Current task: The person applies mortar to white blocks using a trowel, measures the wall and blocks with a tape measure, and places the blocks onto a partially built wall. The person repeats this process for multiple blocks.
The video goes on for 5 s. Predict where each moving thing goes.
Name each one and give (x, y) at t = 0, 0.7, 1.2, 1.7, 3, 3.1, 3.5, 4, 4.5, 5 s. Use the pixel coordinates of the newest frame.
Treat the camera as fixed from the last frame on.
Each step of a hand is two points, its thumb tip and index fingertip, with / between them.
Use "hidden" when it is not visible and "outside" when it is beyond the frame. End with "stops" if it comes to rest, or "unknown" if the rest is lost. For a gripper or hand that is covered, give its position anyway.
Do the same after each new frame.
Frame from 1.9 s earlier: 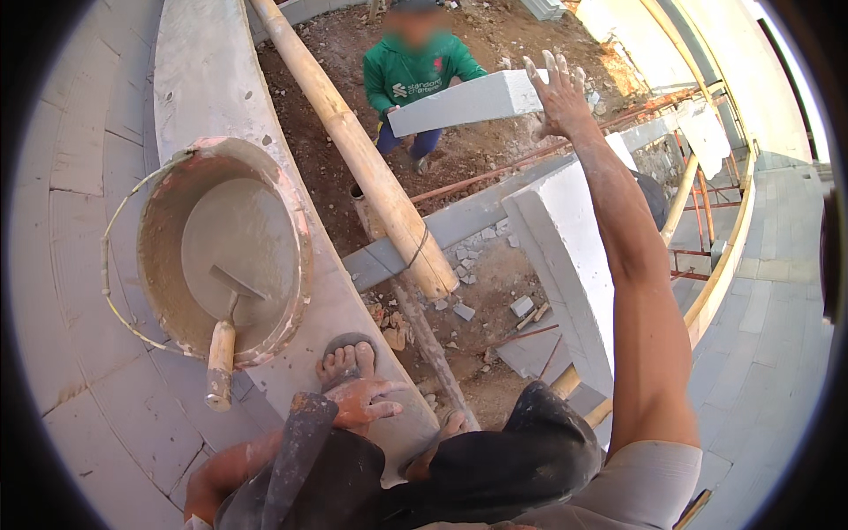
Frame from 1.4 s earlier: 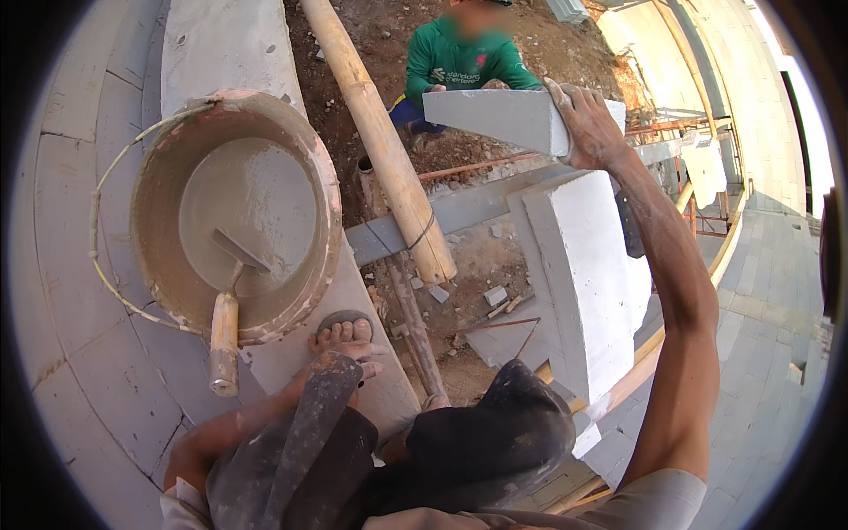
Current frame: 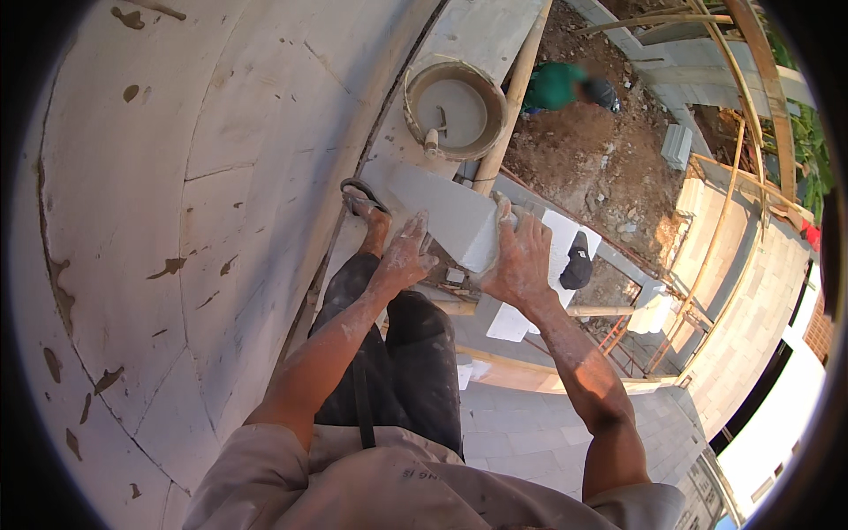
white concrete block: (440, 215) (414, 226) (417, 214) (423, 231) (438, 194) (438, 192) (437, 191) (418, 221) (440, 203) (452, 187)
mortar trowel: (437, 132) (439, 123) (472, 120) (503, 149) (439, 244) (429, 234) (546, 302) (463, 119) (543, 167) (497, 219)
left hand: (439, 262)/(426, 210) (376, 265)/(371, 188) (373, 263)/(380, 188) (371, 250)/(388, 175) (381, 192)/(406, 127) (389, 189)/(410, 118) (392, 185)/(417, 115) (364, 213)/(379, 146) (394, 192)/(409, 122) (388, 187)/(407, 115)
right hand: (481, 265)/(507, 199) (423, 145)/(445, 131) (482, 156)/(488, 139) (523, 169)/(516, 171) (432, 282)/(445, 269) (411, 277)/(427, 266) (497, 330)/(520, 310) (468, 148)/(471, 142) (567, 209)/(555, 205) (520, 302)/(532, 270)

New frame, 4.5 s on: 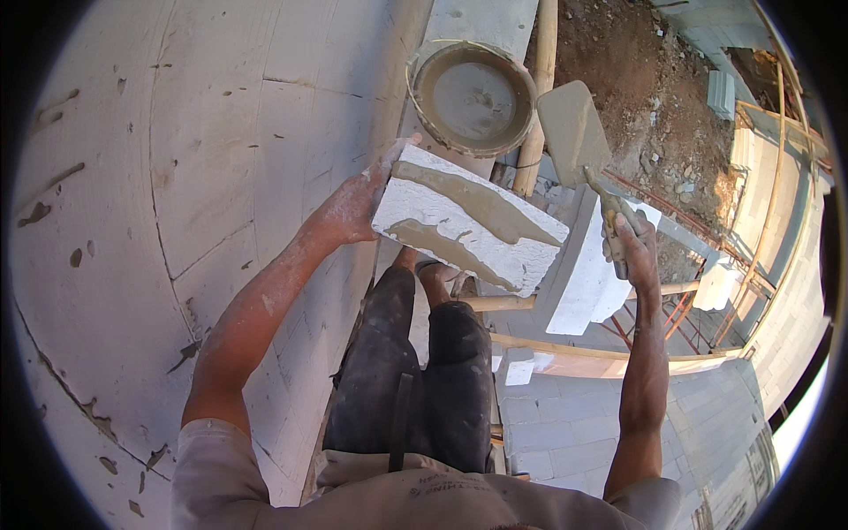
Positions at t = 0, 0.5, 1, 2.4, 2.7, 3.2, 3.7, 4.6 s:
white concrete block: (469, 219) (478, 204) (460, 194) (487, 268) (482, 222) (520, 237) (597, 387) hidden
mortar trowel: (586, 159) (529, 247) (511, 261) (497, 119) stops
left hand: (406, 226)/(406, 140) (401, 216)/(403, 130) (398, 218)/(399, 145) (459, 311)/(497, 256) (532, 314)/(544, 261) (494, 359)/(503, 328) (497, 409)/(645, 392) unknown
right hand: (618, 217)/(604, 207) (556, 354)/(569, 321) (565, 297)/(568, 283) (416, 234)/(446, 187) (454, 260)/(468, 194) (509, 254)/(499, 221) (624, 437)/(632, 377) unknown

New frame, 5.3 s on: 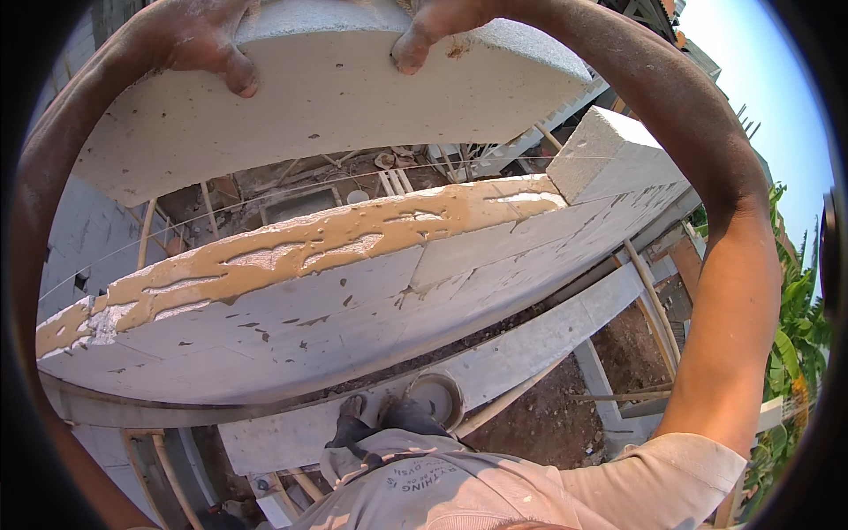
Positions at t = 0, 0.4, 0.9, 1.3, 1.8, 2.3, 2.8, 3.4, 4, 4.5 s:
white concrete block: (331, 99) (416, 147) (444, 164) (432, 178) (423, 186) (476, 158) (492, 158) (479, 163) (420, 182) (465, 176)
left hand: (245, 58)/outside (381, 129)/(387, 56) (436, 154)/(416, 78) (424, 163)/(427, 91) (468, 155)/(476, 94) (476, 175)/(421, 89) (491, 129)/(416, 92) (494, 142)/(429, 90) (506, 135)/(447, 80) (465, 165)/(416, 85)
right hand: (413, 55)/outside (501, 118)/(426, 64) (537, 133)/(462, 83) (532, 142)/(453, 90) (546, 151)/(458, 97) (621, 60)/(618, 33) (660, 141)/(653, 129) (668, 141)/(662, 129) (645, 118)/(643, 113) (540, 99)/(537, 97)

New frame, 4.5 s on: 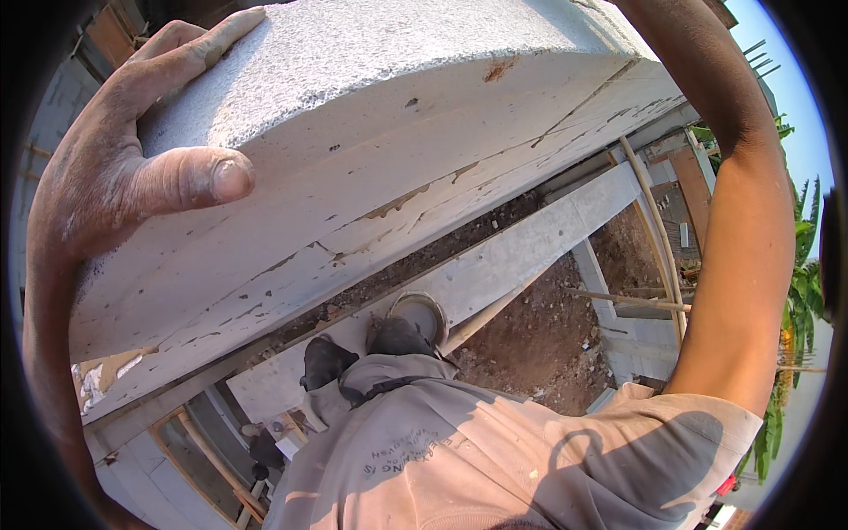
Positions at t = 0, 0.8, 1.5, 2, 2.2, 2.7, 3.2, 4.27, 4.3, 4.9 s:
white concrete block: (351, 132) (358, 126) (214, 178) stops
claw hammer: hidden hidden hidden (37, 343) (51, 308) (62, 324) hidden (634, 24) (636, 16) hidden
left hand: (252, 211)/(221, 32) (277, 197)/(237, 36) (110, 405)/(70, 333) (156, 350)/(145, 333) (157, 346)/(148, 331) (159, 342)/(155, 331) (155, 344)/(132, 320) (164, 323)/(134, 280) (165, 323)/(134, 280) (173, 318)/(132, 264)

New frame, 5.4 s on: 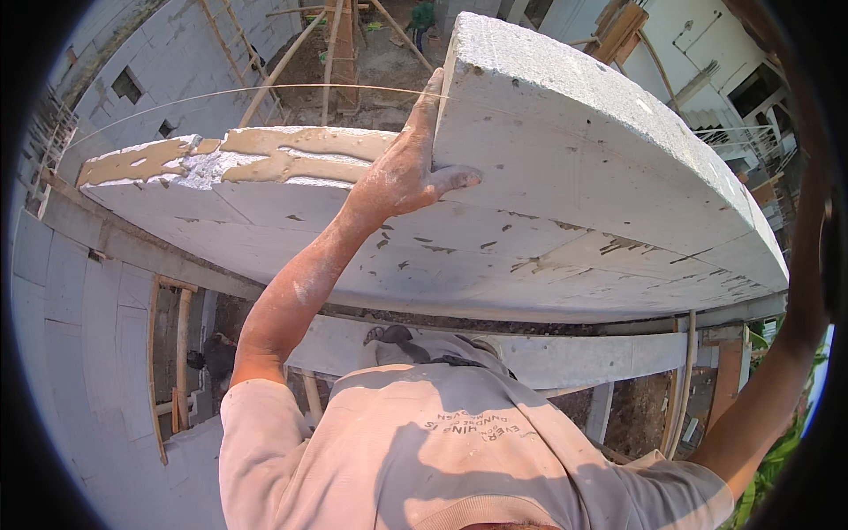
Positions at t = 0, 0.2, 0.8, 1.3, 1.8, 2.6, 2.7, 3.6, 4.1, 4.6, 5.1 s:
claw hammer: hidden hidden hidden (797, 235) (776, 233) (718, 132) (698, 135) (662, 117) (669, 97) hidden hidden
left hand: (477, 183)/(440, 91) (471, 260)/(435, 200) (440, 188)/(386, 114) (418, 176)/(378, 118) (410, 180)/(385, 126) (456, 161)/(411, 101) (442, 152)/(405, 101) (379, 141)/(370, 117) (484, 310)/(485, 272) (366, 339)/(350, 313) (335, 336)/(336, 313)
right hand: outside/(671, 0) outside (699, 16)/(686, 9) (795, 237)/(797, 233) (781, 262)/(783, 251) (734, 174)/(735, 166) (723, 175)/(722, 162) (723, 159)/(714, 150) (707, 367)/(704, 360) (422, 372)/(422, 382) (405, 361)/(409, 385)

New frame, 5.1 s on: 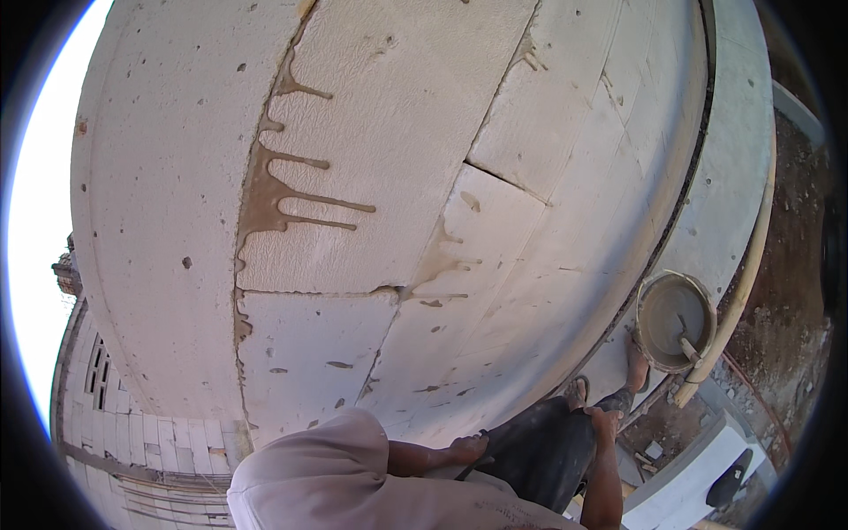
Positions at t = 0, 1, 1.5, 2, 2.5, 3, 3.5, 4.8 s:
white concrete block: (682, 477) (682, 477) (682, 477) (682, 477) (682, 477) (675, 487) (670, 487) (604, 469)
left hand: (492, 461)/(484, 439) (472, 441)/(472, 423) (475, 438)/(468, 419) (536, 401)/(539, 389) (647, 434)/(653, 427) (732, 426)/(745, 400) (723, 424)/(731, 406) (621, 377)/(620, 353)
right hand: (588, 411)/(624, 417) (582, 439)/(595, 442) (578, 468)/(579, 466) (568, 491)/(568, 490) (611, 526)/(608, 515) outside/(641, 525) outside/(640, 526) outside/(580, 522)

